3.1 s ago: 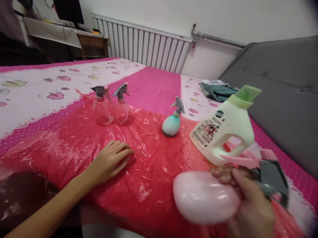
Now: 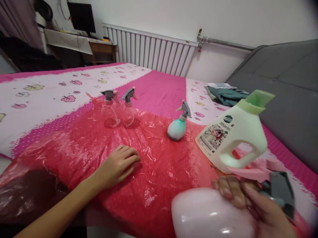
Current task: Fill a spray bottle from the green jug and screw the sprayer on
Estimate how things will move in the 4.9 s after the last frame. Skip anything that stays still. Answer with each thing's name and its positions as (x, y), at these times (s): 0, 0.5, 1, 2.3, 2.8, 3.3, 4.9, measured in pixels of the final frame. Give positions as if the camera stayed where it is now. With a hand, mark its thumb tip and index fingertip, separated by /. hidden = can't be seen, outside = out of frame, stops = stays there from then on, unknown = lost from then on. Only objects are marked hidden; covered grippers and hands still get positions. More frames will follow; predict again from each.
pink spray bottle with grey sprayer: hidden (177, 183) (181, 177) (108, 163) (123, 169) (141, 174) (117, 147)
teal spray bottle with grey sprayer: (178, 127) (178, 127) (178, 127) hidden hidden (213, 194) (196, 154)
left hand: (135, 161)/(140, 162) (184, 211)/(184, 165) (190, 192)/(190, 174) (128, 131)/(119, 139) unknown

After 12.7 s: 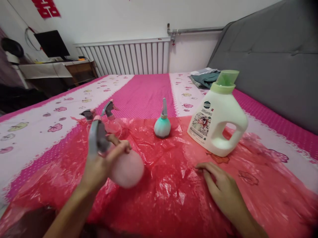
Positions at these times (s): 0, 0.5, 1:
right hand: (205, 171)/(195, 171) (203, 178)/(197, 183) (205, 176)/(198, 180)

